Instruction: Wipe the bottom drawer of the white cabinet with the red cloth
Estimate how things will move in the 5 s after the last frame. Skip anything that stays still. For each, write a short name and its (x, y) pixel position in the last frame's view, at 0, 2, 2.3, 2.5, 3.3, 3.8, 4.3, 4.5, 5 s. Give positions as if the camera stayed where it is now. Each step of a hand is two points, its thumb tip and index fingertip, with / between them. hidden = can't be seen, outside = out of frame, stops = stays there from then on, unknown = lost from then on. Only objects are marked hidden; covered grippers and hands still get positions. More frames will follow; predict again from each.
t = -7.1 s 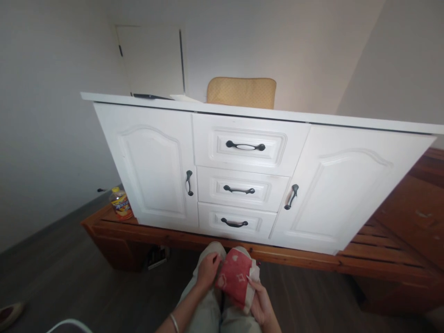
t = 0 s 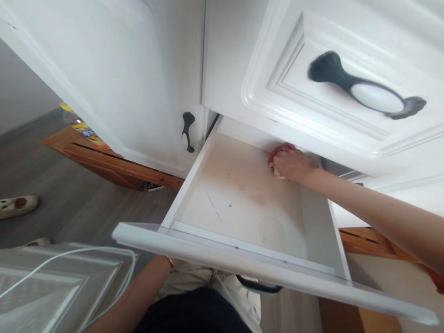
red patterned cloth: (280, 155) (254, 228) (285, 226) (318, 223) (229, 152) (305, 191) (274, 235) (254, 257) (280, 261)
white drawer with black handle: hidden (261, 201) (261, 201) (261, 201) (261, 201) (261, 201) (251, 199) (249, 197) (242, 233)
white drawer with black handle: (253, 245) (268, 167) stops
right hand: (276, 165)/(279, 165) (259, 232)/(253, 226) unknown

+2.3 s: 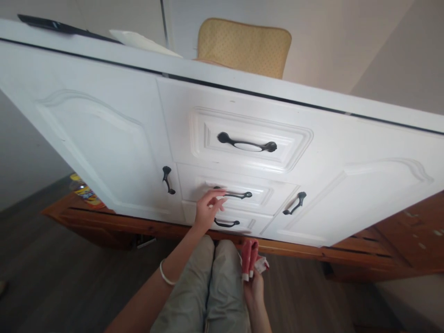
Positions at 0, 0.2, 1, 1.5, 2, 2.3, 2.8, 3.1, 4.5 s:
red patterned cloth: (269, 250) (294, 238) (202, 189) (272, 209) (261, 264) (248, 300) (276, 297) (297, 294) (209, 218)
white drawer with black handle: (228, 223) (228, 223) (228, 223) (228, 223) (226, 225) (224, 225) (219, 262) (215, 271) (216, 268)
left hand: (222, 201)/(223, 199) (206, 252)/(213, 256) (205, 271)/(208, 278) (208, 251)/(212, 257) (225, 229)/(226, 228) (225, 234)/(226, 230) (218, 301)/(221, 282) outside/(222, 300) (200, 292)/(212, 306)

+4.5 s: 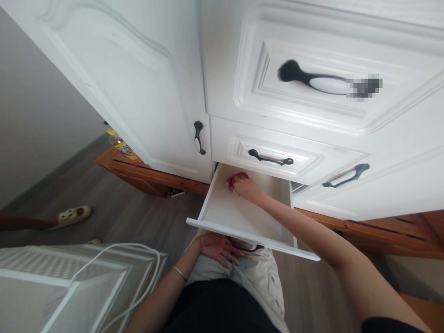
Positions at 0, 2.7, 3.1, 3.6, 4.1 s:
red patterned cloth: (237, 180) hidden (222, 171) (247, 199) (279, 235)
left hand: (230, 237)/(239, 248) (228, 236)/(240, 249) (226, 237)/(239, 244) (228, 236)/(240, 243) (231, 250)/(240, 251)

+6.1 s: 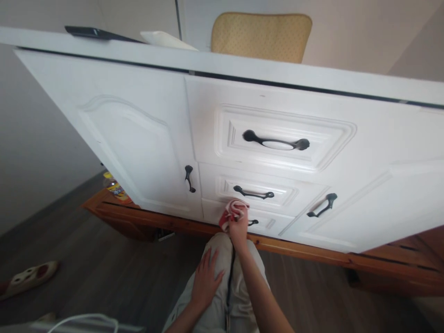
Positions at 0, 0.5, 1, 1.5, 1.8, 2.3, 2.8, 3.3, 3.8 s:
red patterned cloth: (232, 214) (235, 235) (280, 219) (232, 266) (232, 262) stops
right hand: (232, 218)/(233, 209) (238, 240)/(235, 228) (278, 222)/(280, 218) (241, 269)/(238, 260) (239, 265)/(235, 253) stops

